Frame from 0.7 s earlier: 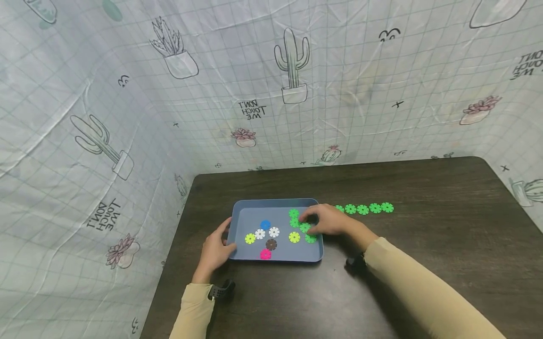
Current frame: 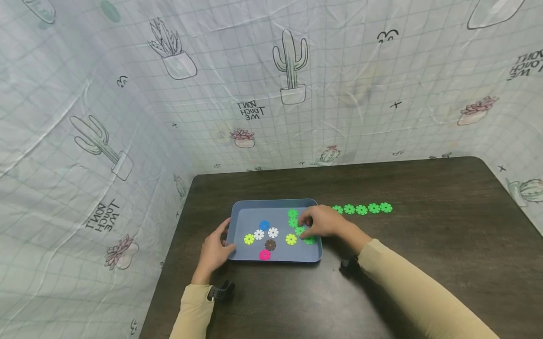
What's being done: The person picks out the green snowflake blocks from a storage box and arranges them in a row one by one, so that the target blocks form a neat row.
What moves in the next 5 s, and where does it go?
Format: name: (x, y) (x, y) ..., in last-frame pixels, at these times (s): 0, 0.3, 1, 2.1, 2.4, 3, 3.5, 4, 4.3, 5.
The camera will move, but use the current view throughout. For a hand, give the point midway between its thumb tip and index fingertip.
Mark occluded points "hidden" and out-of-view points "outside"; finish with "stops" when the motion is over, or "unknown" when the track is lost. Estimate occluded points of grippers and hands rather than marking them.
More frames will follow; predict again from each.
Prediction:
green snowflake block: (300, 231) (302, 230) (310, 226) (398, 201) (403, 206) stops
right hand: (309, 231) (311, 230) (317, 221) (407, 197) (413, 202) (400, 201) (360, 205) (323, 224) (315, 234) (312, 239)

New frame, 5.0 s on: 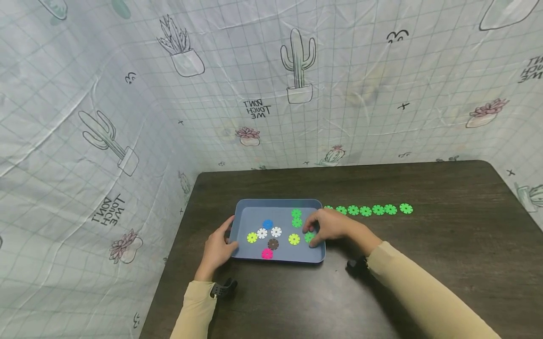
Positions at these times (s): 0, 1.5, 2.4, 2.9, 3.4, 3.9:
green snowflake block: (310, 237) (335, 217) (419, 203) (418, 209) (419, 208) hidden
right hand: (316, 239) (343, 215) (428, 199) (428, 205) (431, 198) (404, 196)

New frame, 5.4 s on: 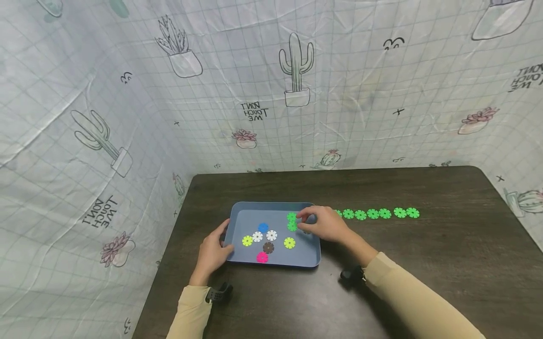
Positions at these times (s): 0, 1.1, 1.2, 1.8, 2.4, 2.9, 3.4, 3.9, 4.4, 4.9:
green snowflake block: (292, 226) (292, 226) (291, 226) (291, 227) (293, 227) (299, 220) (333, 208) (384, 198) (421, 203) (429, 211)
right hand: (307, 222) (301, 228) (300, 228) (299, 228) (301, 228) (307, 217) (342, 207) (394, 195) (429, 200) (439, 207)

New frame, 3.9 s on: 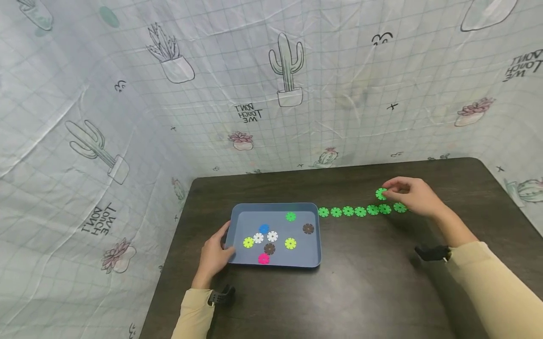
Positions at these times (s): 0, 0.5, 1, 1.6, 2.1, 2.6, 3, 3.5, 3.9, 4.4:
green snowflake block: (381, 194) (419, 198) (427, 205) stops
right hand: (392, 191) (428, 194) (438, 201) (435, 198) (404, 195) (361, 197) (326, 205) (303, 213) (299, 215) (297, 217)

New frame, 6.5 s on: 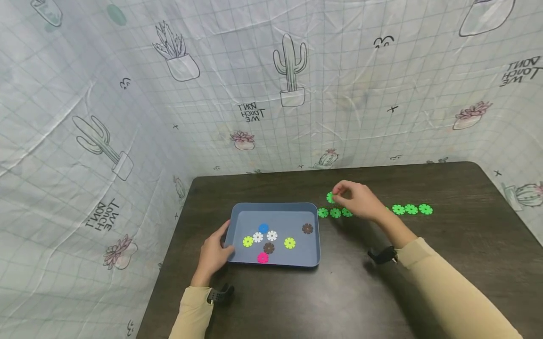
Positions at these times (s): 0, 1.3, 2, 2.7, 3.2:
green snowflake block: (331, 197) (441, 207) (443, 207) (444, 212) (438, 209)
right hand: (342, 196) (453, 206) (450, 205) (453, 206) (454, 210)

